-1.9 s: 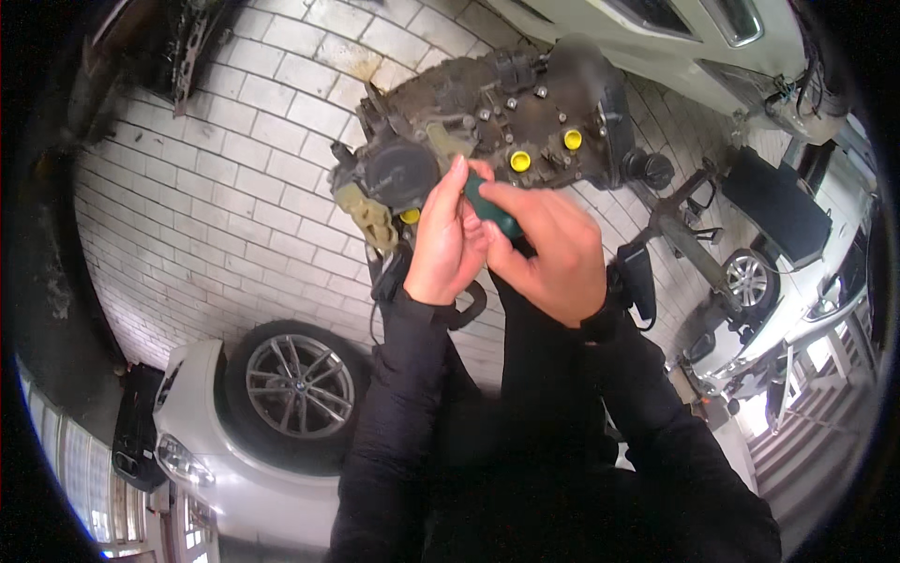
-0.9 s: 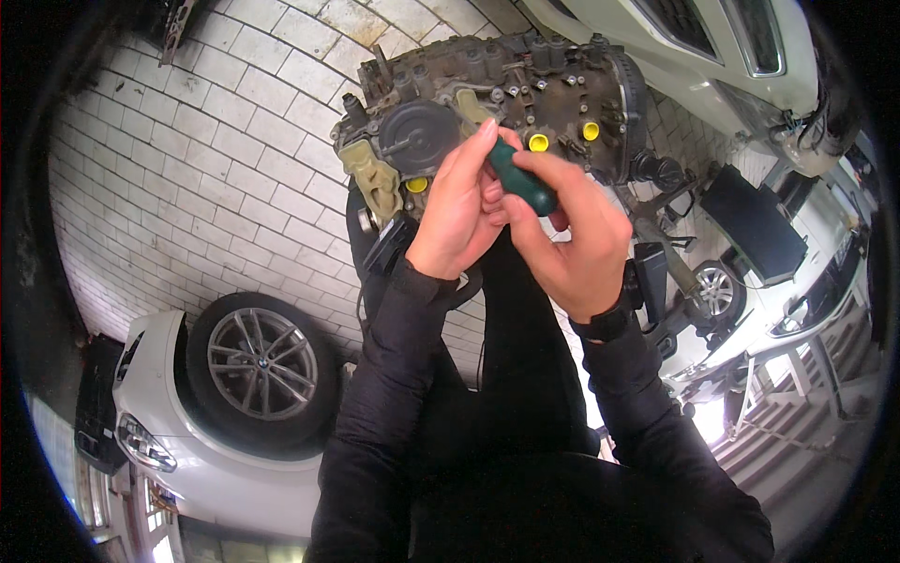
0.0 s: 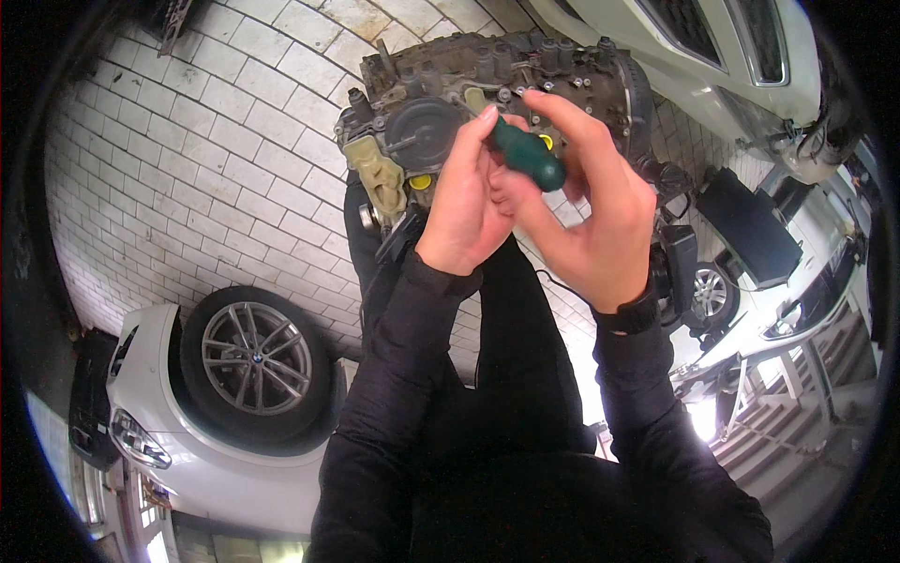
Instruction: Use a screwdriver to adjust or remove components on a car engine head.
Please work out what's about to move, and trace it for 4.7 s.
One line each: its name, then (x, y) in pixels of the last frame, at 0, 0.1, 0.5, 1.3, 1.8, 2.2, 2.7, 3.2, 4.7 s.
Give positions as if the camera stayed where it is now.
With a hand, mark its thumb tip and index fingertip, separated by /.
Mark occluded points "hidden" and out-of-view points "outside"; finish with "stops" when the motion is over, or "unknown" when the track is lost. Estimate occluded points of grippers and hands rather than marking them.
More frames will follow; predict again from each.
green-handled screwdriver: (509, 141) (513, 141) (515, 135) (570, 141) (567, 139) (565, 137) (566, 142) (544, 213) (513, 208)
left hand: (479, 111)/(518, 128) (487, 109)/(529, 128) (483, 106)/(516, 119) (549, 115)/(578, 133) (548, 105)/(571, 133) (541, 103)/(569, 131) (543, 110)/(572, 135) (530, 181)/(552, 201) (496, 173)/(521, 189)
right hand: (526, 185)/(537, 104) (527, 182)/(532, 107) (529, 171)/(536, 121) (592, 165)/(602, 143) (588, 160)/(598, 111) (587, 173)/(595, 118) (584, 174)/(597, 133) (568, 233)/(573, 212) (526, 249)/(522, 190)

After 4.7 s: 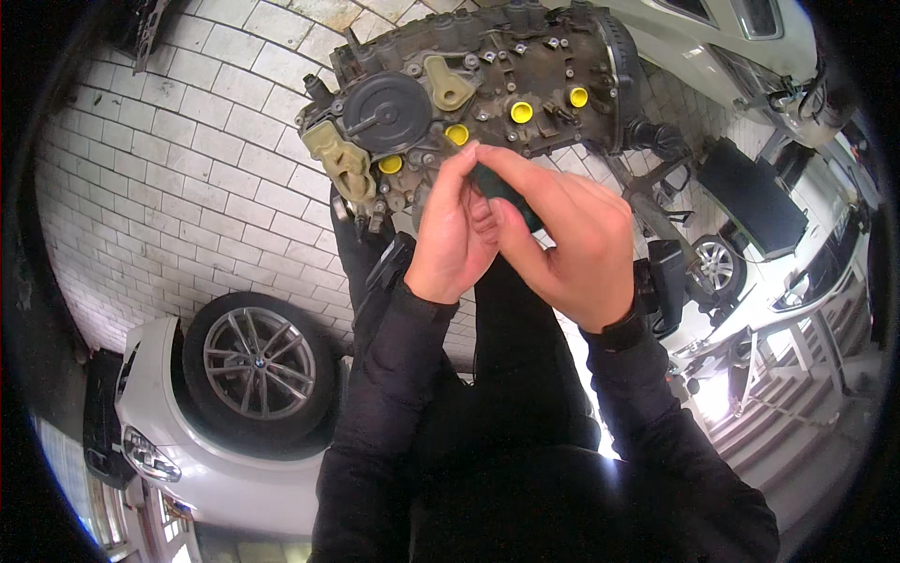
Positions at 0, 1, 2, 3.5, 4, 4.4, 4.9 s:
green-handled screwdriver: (487, 182) (579, 198) (571, 174) (577, 147) (578, 145) (576, 142) (577, 154)
left hand: (466, 146)/(495, 160) (567, 158)/(581, 191) (547, 151)/(568, 172) (560, 111)/(581, 139) (558, 111)/(583, 144) (554, 111)/(584, 135) (559, 120)/(583, 143)
right hand: (505, 226)/(490, 158) (593, 239)/(600, 207) (588, 206)/(597, 157) (590, 182)/(598, 143) (599, 173)/(616, 124) (598, 171)/(613, 120) (581, 202)/(602, 153)

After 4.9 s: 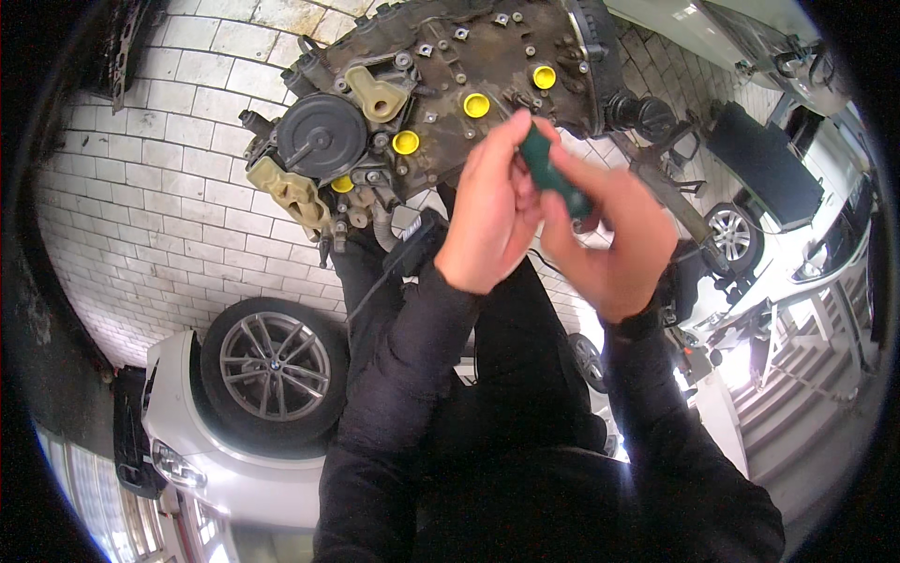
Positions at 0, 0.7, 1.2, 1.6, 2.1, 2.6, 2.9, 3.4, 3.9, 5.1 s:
green-handled screwdriver: (536, 152) (467, 222) (462, 221) (458, 229) (457, 229) (478, 250) (473, 246) (469, 248) (467, 244) (542, 222)
left hand: (513, 113)/(546, 136) (448, 190)/(478, 205) (441, 189)/(470, 202) (445, 179)/(469, 195) (445, 184)/(469, 201) (471, 217)/(491, 241) (464, 212)/(484, 236) (464, 208)/(484, 233) (461, 207)/(481, 231) (538, 183)/(546, 211)
right hand: (543, 210)/(561, 151) (485, 263)/(481, 225) (475, 263)/(479, 225) (472, 258)/(465, 213) (473, 269)/(461, 210) (491, 293)/(473, 256) (483, 291)/(468, 255) (484, 293)/(477, 250) (479, 289)/(463, 242) (547, 265)/(552, 232)

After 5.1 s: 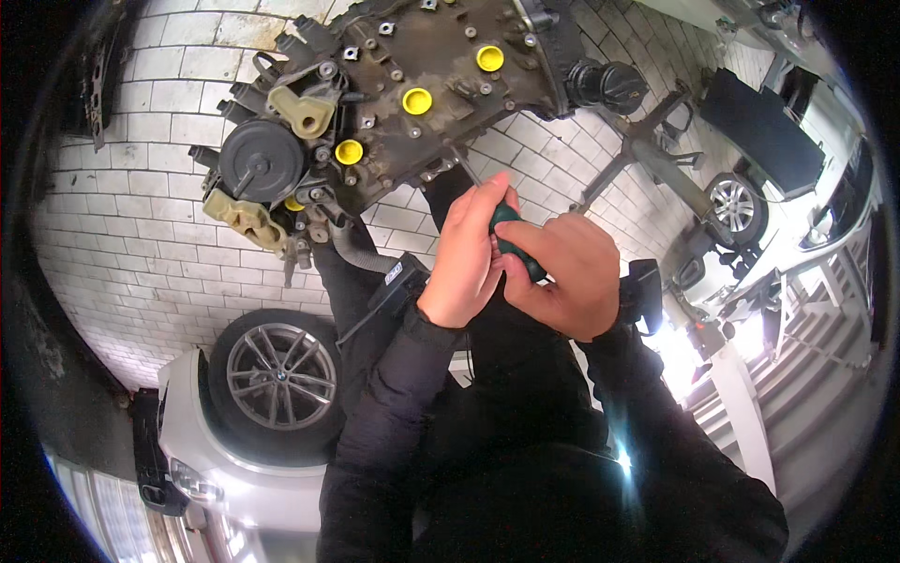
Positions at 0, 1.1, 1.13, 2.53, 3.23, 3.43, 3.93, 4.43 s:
green-handled screwdriver: (502, 220) (498, 207) (497, 209) (495, 208) (570, 188) (577, 172) (574, 168) (575, 162)
left hand: (496, 176)/(509, 205) (486, 172)/(504, 202) (486, 172)/(503, 201) (483, 167)/(502, 194) (552, 146)/(571, 188) (559, 131)/(578, 168) (558, 132)/(577, 162) (556, 128)/(576, 161)
right hand: (512, 266)/(509, 232) (513, 261)/(508, 208) (513, 261)/(507, 207) (518, 263)/(510, 217) (575, 236)/(585, 202) (588, 216)/(599, 181) (585, 208)/(606, 165) (592, 211)/(603, 159)

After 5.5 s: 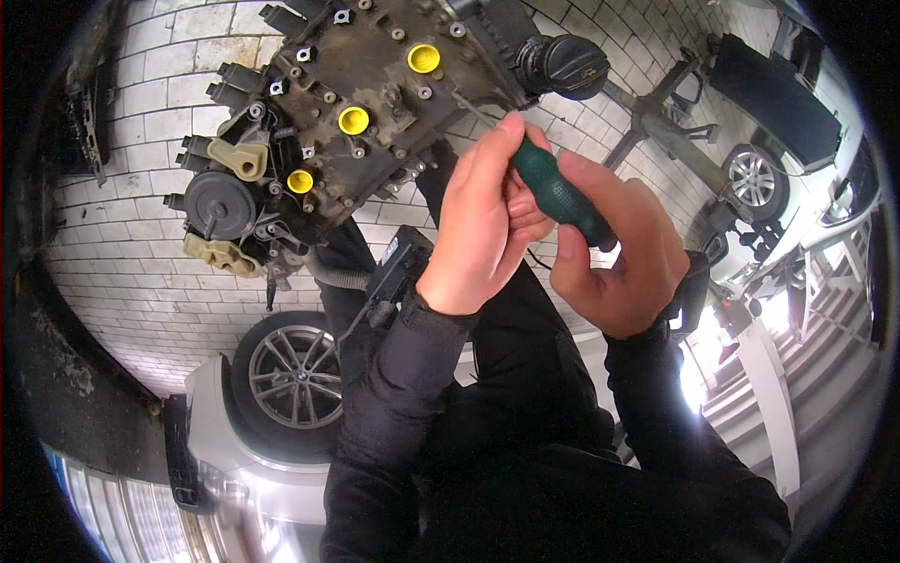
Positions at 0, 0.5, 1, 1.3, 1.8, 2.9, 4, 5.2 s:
green-handled screwdriver: (534, 165) (512, 134) (516, 129) (515, 123) (519, 130) (465, 83) (468, 70) (438, 26)
left hand: (505, 116)/(537, 154) (489, 92)/(522, 124) (490, 89)/(522, 119) (485, 87)/(518, 113) (489, 90)/(516, 120) (447, 45)/(482, 83) (447, 34)/(483, 67) outside/(459, 21)
right hand: (552, 219)/(565, 155) (533, 198)/(539, 139) (532, 187)/(542, 105) (545, 173)/(557, 96) (548, 180)/(559, 107) (491, 132)/(488, 90) (507, 116)/(492, 6) (490, 63)/outside

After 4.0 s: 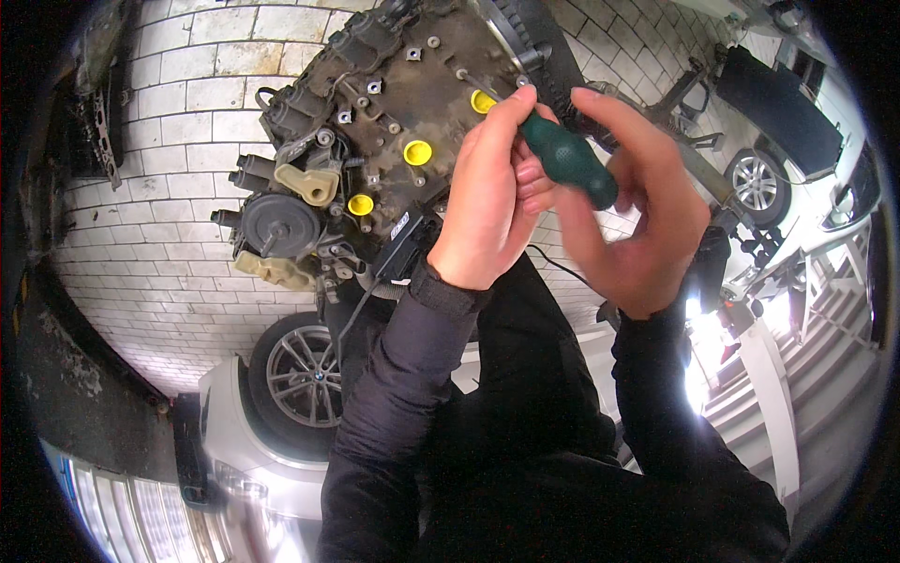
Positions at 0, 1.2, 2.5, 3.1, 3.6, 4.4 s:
green-handled screwdriver: (543, 137) (523, 96) (527, 86) (509, 104) (492, 130) (423, 152)
left hand: (518, 92)/(547, 127) (496, 58)/(535, 87) (488, 54)/(540, 86) (469, 70)/(521, 93) (453, 84)/(509, 113) (397, 109)/(440, 131)
right hand: (574, 183)/(582, 103) (568, 142)/(556, 85) (582, 125)/(581, 50) (565, 154)/(551, 94) (546, 180)/(525, 120) (444, 200)/(433, 147)

